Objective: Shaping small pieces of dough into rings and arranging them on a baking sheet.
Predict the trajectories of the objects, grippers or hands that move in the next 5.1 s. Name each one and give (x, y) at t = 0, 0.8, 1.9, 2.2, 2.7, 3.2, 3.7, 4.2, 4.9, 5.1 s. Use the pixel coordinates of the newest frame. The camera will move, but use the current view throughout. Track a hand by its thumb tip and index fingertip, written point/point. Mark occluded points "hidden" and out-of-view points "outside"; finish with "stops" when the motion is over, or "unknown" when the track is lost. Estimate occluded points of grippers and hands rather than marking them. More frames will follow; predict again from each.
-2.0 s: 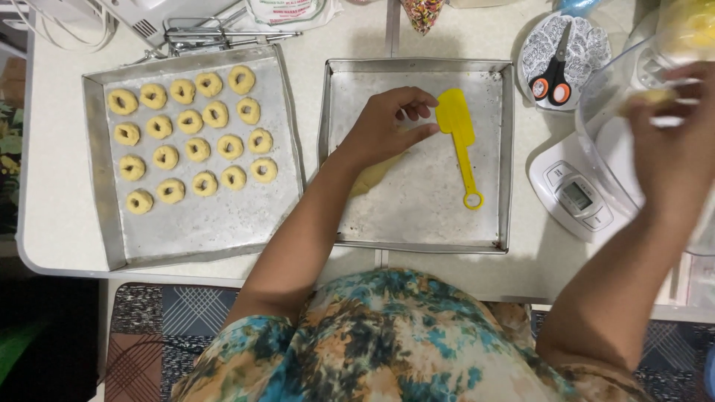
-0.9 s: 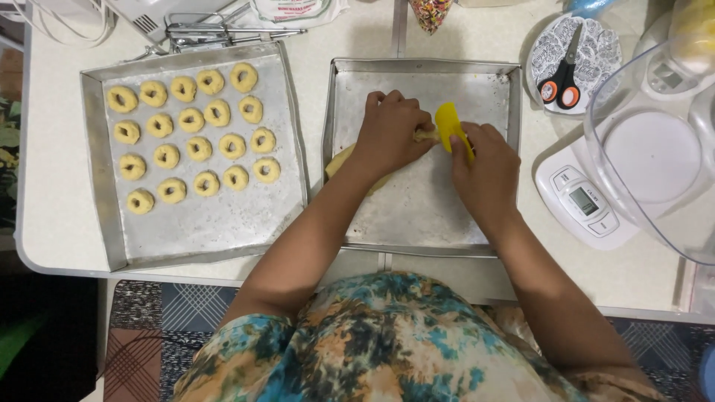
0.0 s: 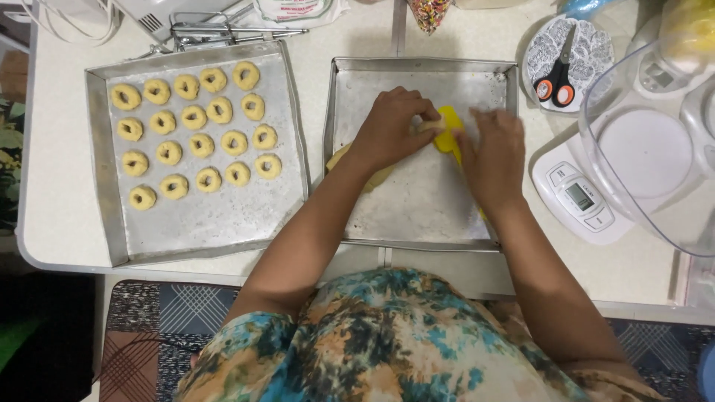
small lump of yellow dough: (430, 126) (656, 158) (656, 158) (656, 158) (656, 158) (656, 158) (656, 158) (653, 157) (649, 153) (647, 111)
left hand: (433, 134)/(435, 121) (438, 126)/(442, 112) (432, 112)/(436, 107) (432, 111)/(435, 107) (432, 111)/(435, 108) (431, 112)/(436, 108) (417, 128)/(438, 113) (427, 123)/(437, 117) (427, 122)/(436, 115) (437, 116)/(438, 113)
right hand: (458, 126)/(472, 112) (668, 122)/(694, 117) (451, 114)/(449, 114) (451, 114)/(448, 113) (451, 116)/(448, 115) (450, 114)/(446, 115) (552, 80)/(546, 77) (632, 157)/(657, 138) (632, 162)/(646, 147) (633, 121)/(662, 99)

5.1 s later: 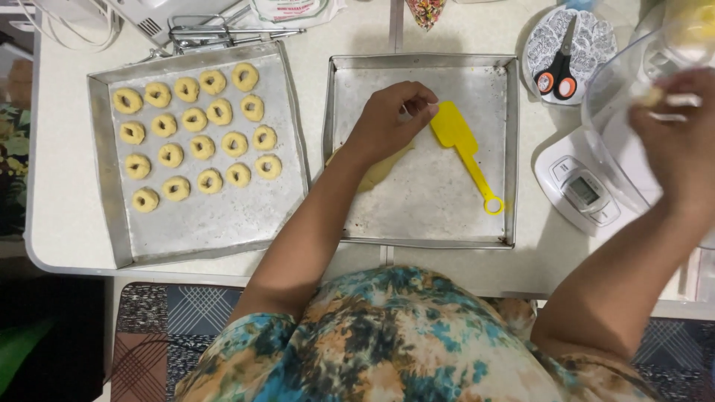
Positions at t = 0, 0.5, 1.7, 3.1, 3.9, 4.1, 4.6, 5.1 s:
yellow plastic spatula: (466, 152) (466, 152) (429, 113) (467, 145) stops
small lump of yellow dough: (650, 99) (431, 113) (425, 127) (652, 142) stops
tiny dough scrap: hidden hidden hidden (468, 104) hidden hidden hidden (684, 108)
left hand: (434, 109)/(435, 106) (437, 120)/(435, 109) (425, 133)/(422, 126) (432, 121)/(436, 110) (430, 112)/(433, 105) (430, 111)/(432, 106) (429, 113)/(433, 108) (427, 115)/(432, 112)
right hand: (635, 109)/(664, 86) (462, 127)/(469, 96) (441, 115)/(438, 124) (682, 120)/(699, 108) (452, 106)/(445, 98) (469, 104)/(454, 96) (469, 103)/(465, 90) (681, 107)/(692, 99)

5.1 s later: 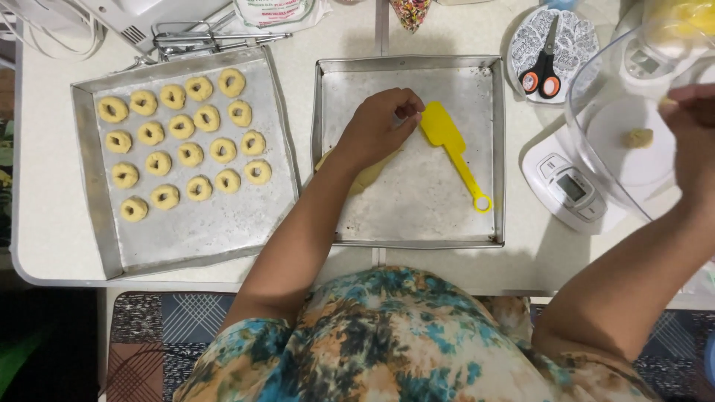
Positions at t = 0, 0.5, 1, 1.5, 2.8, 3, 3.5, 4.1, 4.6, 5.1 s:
small lump of yellow dough: (639, 138) (639, 138) (639, 138) (639, 138) (639, 138) (639, 138) (609, 113) (567, 77) (442, 104) (449, 96)
tiny dough scrap: (667, 104) (649, 141) hidden hidden hidden hidden hidden hidden hidden hidden
left hand: (415, 118)/(420, 114) (415, 118)/(422, 114) (414, 118)/(420, 115) (418, 115)/(421, 111) (418, 114)/(421, 112) (417, 117)/(419, 111) (414, 119)/(420, 115) (419, 113)/(422, 112) (420, 101)/(422, 91) (432, 117)/(428, 98)
right hand: (664, 103)/(675, 96) (638, 138)/(647, 135) (531, 91)/(525, 84) (438, 114)/(431, 108) (436, 116)/(427, 113) (437, 114)/(429, 111) (634, 98)/(658, 73) (552, 80)/(563, 68) (437, 99)/(433, 93) (445, 93)/(440, 80)

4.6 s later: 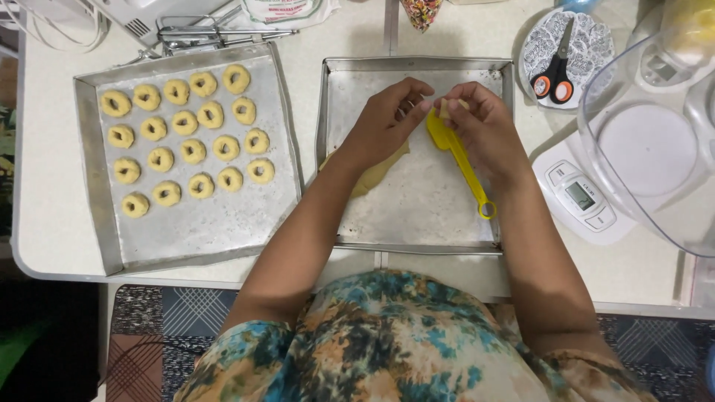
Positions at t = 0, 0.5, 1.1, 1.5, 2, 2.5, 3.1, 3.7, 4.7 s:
small lump of yellow dough: (451, 108) (459, 101) (441, 111) (434, 103) (441, 109) (437, 111) (433, 114) (436, 100) (438, 113)
left hand: (429, 104)/(431, 93) (440, 121)/(437, 101) (439, 121)/(439, 121) (435, 118)/(424, 102) (431, 118)/(437, 99) (434, 121)/(435, 111) (431, 119)/(431, 104) (428, 107)/(422, 99) (430, 116)/(428, 110)
right hand: (446, 102)/(442, 96) (454, 97)/(450, 83) (443, 106)/(456, 99) (432, 113)/(433, 97) (443, 107)/(438, 101) (446, 101)/(447, 96) (426, 121)/(426, 108) (442, 105)/(435, 83) (451, 100)/(448, 99)

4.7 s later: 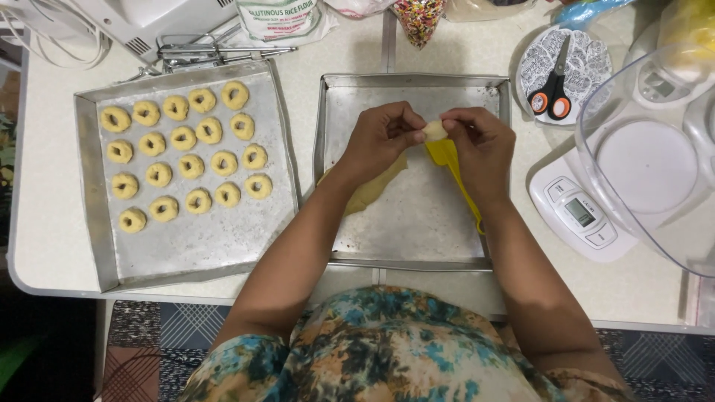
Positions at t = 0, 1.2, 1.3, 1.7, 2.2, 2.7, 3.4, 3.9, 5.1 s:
left hand: (427, 133)/(425, 128) (426, 129)/(437, 112) (424, 132)/(430, 118) (421, 123)/(431, 118) (423, 128)/(426, 120) (427, 131)/(430, 120) (430, 137)/(426, 132) (423, 121)/(426, 109) (420, 125)/(417, 125)
right hand: (447, 118)/(444, 117) (423, 133)/(441, 118) (425, 136)/(440, 122) (429, 131)/(435, 118) (424, 136)/(427, 124) (434, 128)/(438, 120) (432, 131)/(426, 126) (424, 132)/(431, 109) (419, 135)/(423, 107)

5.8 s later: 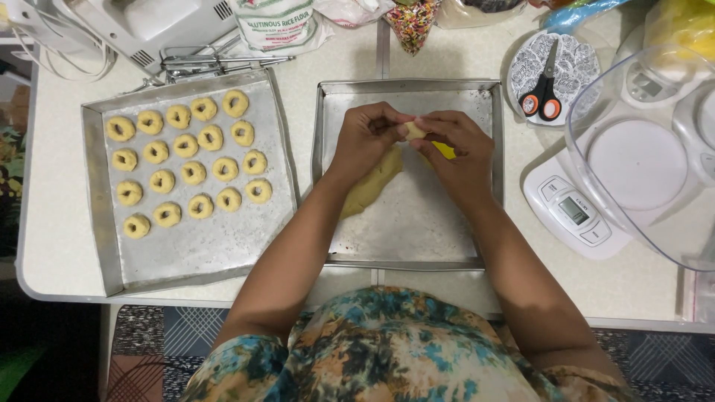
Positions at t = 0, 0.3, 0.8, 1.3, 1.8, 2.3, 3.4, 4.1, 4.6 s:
small lump of yellow dough: (413, 131) (420, 127) (421, 126) (417, 122) (427, 124) (422, 126) (414, 123) (426, 127) (424, 123)
left hand: (412, 127)/(414, 121) (418, 121)/(420, 116) (419, 117)/(424, 111) (421, 124)/(417, 106) (430, 129)/(427, 120) (428, 136)/(425, 126) (418, 130)/(425, 128) (428, 134)/(426, 133) (427, 131)/(425, 129)
right hand: (414, 140)/(418, 119) (420, 135)/(426, 110) (420, 134)/(424, 115) (414, 136)/(428, 108) (427, 127)/(432, 111) (432, 125)/(429, 114) (425, 127)/(422, 112) (427, 126)/(428, 114) (428, 122)/(425, 125)

